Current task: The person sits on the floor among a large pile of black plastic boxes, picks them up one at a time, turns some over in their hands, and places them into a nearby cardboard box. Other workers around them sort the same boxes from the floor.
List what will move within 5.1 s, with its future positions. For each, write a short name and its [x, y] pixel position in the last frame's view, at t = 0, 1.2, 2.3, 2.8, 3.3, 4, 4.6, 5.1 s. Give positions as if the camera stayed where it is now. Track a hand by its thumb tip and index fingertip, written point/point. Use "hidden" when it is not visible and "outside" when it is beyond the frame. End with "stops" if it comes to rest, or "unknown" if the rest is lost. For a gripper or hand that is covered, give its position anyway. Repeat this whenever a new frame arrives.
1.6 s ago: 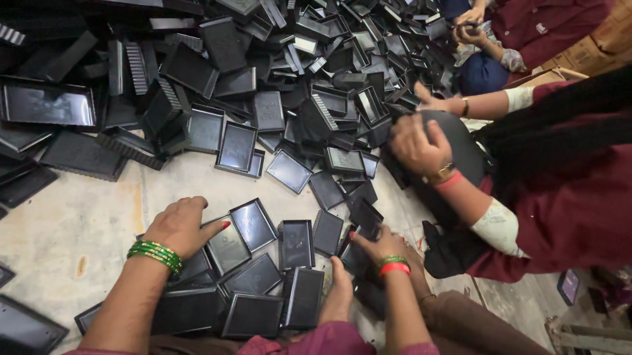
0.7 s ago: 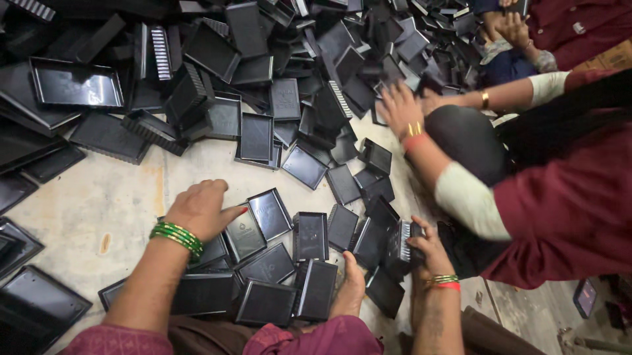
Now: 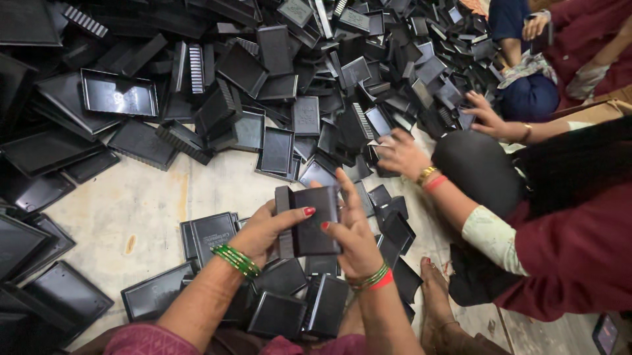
small black ribbed box half: [285, 222] [248, 194] [265, 206] [271, 209] [259, 193] [190, 158] [173, 159] [238, 157]
small black box lid: [317, 221] [309, 244] [309, 244] [309, 244] [309, 244] [309, 244] hidden hidden
small black ribbed box: hidden hidden hidden [331, 225] [349, 209] [330, 174] [330, 185] [330, 185]
left hand: [304, 212]/[304, 206] [276, 186]/[246, 173] [276, 227]/[251, 189] [281, 233]/[257, 201] [255, 159]/[273, 174] [170, 130]/[198, 144] [136, 127]/[176, 138] [234, 142]/[239, 140]
right hand: [323, 229]/[334, 176] [382, 224]/[409, 221] [300, 206]/[308, 189] [334, 230]/[330, 205] [354, 199]/[348, 185] [316, 178]/[333, 154] [285, 205]/[291, 202] [295, 158]/[301, 146]

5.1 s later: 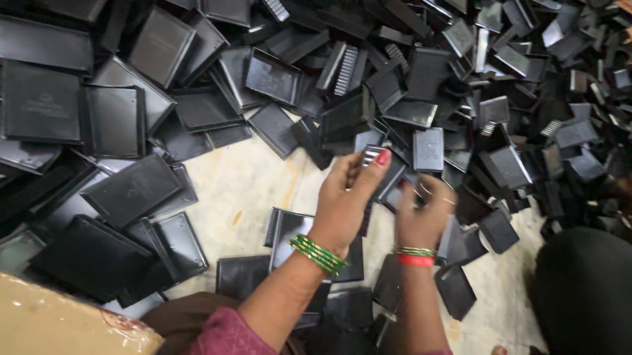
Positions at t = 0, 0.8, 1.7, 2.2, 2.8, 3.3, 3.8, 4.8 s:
small black ribbed box half: [369, 177] [177, 119] [354, 182] [400, 187] [364, 286] stops
small black ribbed box: [434, 232] [434, 232] [434, 232] [434, 232] [434, 232] [452, 226] [408, 223] [382, 246]
black box lid: hidden [257, 105] [371, 184] [411, 189] hidden hidden hidden hidden
small black ribbed box half: hidden [391, 228] [391, 228] [391, 228] [391, 228] [391, 228] [353, 212] [359, 204]
left hand: [379, 165]/[376, 160] [124, 86]/[167, 95] [351, 146]/[369, 155] [408, 202]/[387, 179] [179, 183]/[145, 157] [145, 165]/[88, 131] [386, 188]/[389, 174] [401, 207]/[359, 207]
right hand: [407, 189]/[421, 179] [258, 126]/[266, 108] [386, 166]/[375, 141] [431, 179]/[399, 161] [413, 243]/[414, 239] [437, 234]/[460, 222] [427, 219]/[421, 188] [380, 249]/[378, 225]

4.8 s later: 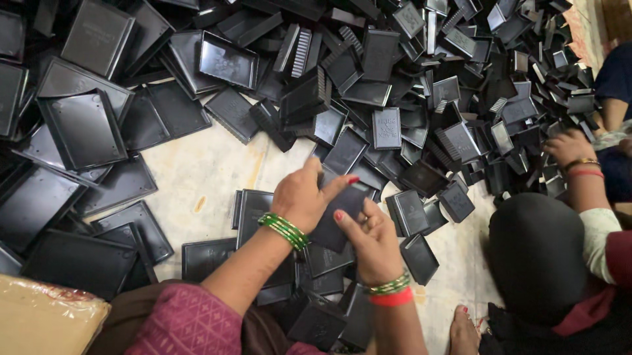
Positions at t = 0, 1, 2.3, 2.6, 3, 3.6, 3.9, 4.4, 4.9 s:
small black ribbed box half: [324, 182] [305, 175] [328, 187] [330, 183] [363, 207] [344, 275] stops
small black box lid: [369, 178] [363, 180] [336, 185] [336, 172] hidden hidden hidden hidden hidden
small black ribbed box half: [407, 212] [407, 212] [407, 212] [407, 212] [407, 212] [397, 206] [365, 194] [347, 192] [329, 190]
small black ribbed tray: hidden hidden hidden hidden hidden hidden [400, 209] [399, 203] [368, 193]
left hand: [355, 178]/[320, 182] [313, 135]/[321, 156] [317, 143]/[338, 156] [329, 151]/[339, 157] [368, 211]/[359, 195] [333, 187]/[315, 167] [361, 186]/[344, 174] [368, 329]/[357, 265] [345, 168]/[339, 175]
right hand: [339, 219]/[338, 198] [355, 185]/[367, 177] [335, 184]/[349, 153] [335, 181]/[347, 151] [392, 191]/[378, 189] [388, 212]/[411, 198] [362, 192]/[367, 175] [386, 202]/[413, 193] [341, 216]/[351, 183]

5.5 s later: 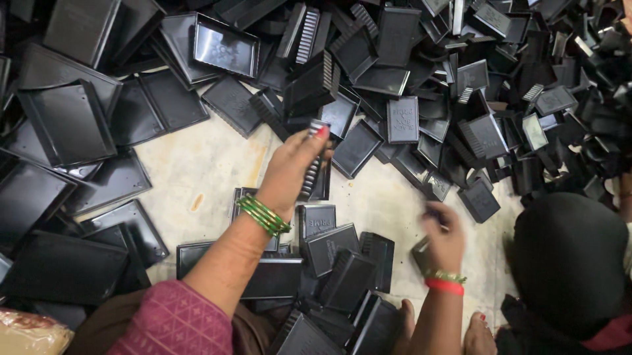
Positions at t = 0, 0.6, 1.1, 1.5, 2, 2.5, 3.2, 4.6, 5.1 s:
small black ribbed box half: [313, 163] [355, 194] [349, 172] [354, 180] [375, 205] [355, 274] [355, 274] hidden hidden
small black ribbed tray: [320, 179] [320, 179] [320, 179] [320, 179] [320, 179] [320, 179] [295, 154] [311, 180] [299, 159]
small black box lid: [434, 216] [369, 194] [354, 189] [355, 169] hidden hidden hidden hidden hidden
black embossed box lid: [403, 120] [403, 120] [403, 120] [403, 120] [403, 120] [403, 120] [403, 120] [356, 240] hidden
left hand: [320, 133]/[330, 136] [366, 175]/[376, 165] [352, 150]/[361, 151] [348, 156]/[358, 145] [380, 216]/[359, 201] [319, 170]/[294, 163] [288, 114]/[304, 144] [337, 155]/[334, 150] [326, 136]/[304, 122]
right hand: [422, 212]/[429, 199] [381, 185]/[416, 155] [375, 177]/[384, 149] [363, 167]/[377, 141] [413, 187]/[391, 194] [351, 183]/[351, 189] [366, 111]/[379, 104] [348, 174]/[362, 150] [369, 219]/[386, 195]

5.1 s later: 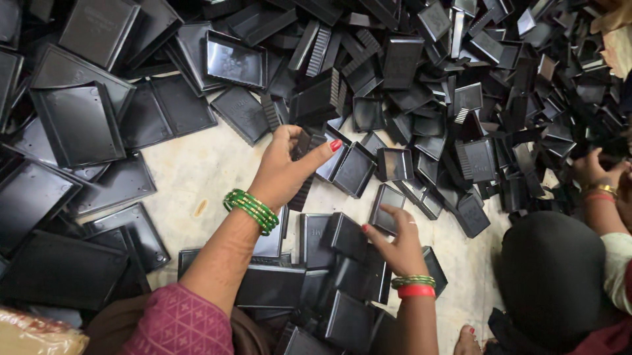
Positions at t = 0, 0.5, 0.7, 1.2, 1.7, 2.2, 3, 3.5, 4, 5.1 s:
small black ribbed tray: [305, 170] [302, 174] [318, 176] [330, 174] [364, 195] [350, 231] stops
small black box lid: [387, 209] [390, 200] [368, 196] [342, 176] hidden hidden hidden hidden hidden hidden
black plastic box: hidden hidden hidden hidden hidden hidden [414, 126] [369, 138] [352, 195] [340, 186]
left hand: [332, 148]/[310, 133] [322, 141]/[313, 133] [321, 135]/[334, 145] [322, 135]/[343, 148] [369, 203]/[351, 189] [351, 203]/[332, 199] [316, 163]/[302, 155] [363, 184]/[340, 138] [357, 169]/[356, 156] [343, 153]/[352, 148]
right hand: [366, 230]/[383, 207] [379, 205]/[399, 188] [369, 209]/[379, 168] [324, 184]/[351, 145] [402, 178]/[384, 184] [370, 244]/[359, 244] [392, 160]/[421, 133] [339, 197]/[380, 164] [370, 219]/[386, 191] [356, 178]/[364, 149]

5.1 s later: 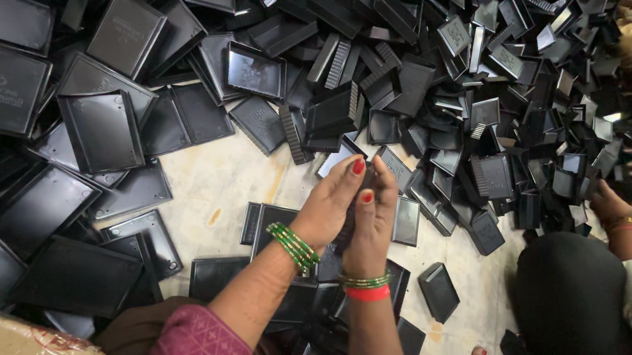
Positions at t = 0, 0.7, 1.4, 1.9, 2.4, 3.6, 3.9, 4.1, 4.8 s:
black plastic box: [355, 202] [355, 305] [313, 277] [313, 277] [313, 277] [313, 277] hidden hidden hidden
black ribbed box half: hidden hidden [345, 171] [302, 143] [342, 168] [347, 173] [363, 170] [385, 182] [320, 240]
black embossed box lid: [412, 87] [412, 87] [412, 87] [411, 98] [354, 180] [362, 169] hidden hidden hidden
left hand: [358, 167]/[366, 161] [347, 194]/[318, 194] [348, 198]/[330, 137] [303, 139]/[303, 113] [345, 159]/[362, 155] [353, 163]/[360, 148] [373, 186]/[356, 152] [387, 197]/[368, 180] [308, 133]/[303, 134]
right hand: [371, 193]/[380, 163] [357, 260]/[348, 251] [377, 174]/[368, 174] [400, 130]/[410, 130] [375, 165]/[356, 149] [374, 153]/[366, 130] [397, 161]/[373, 148] [424, 173]/[394, 174] [346, 131]/[362, 122]

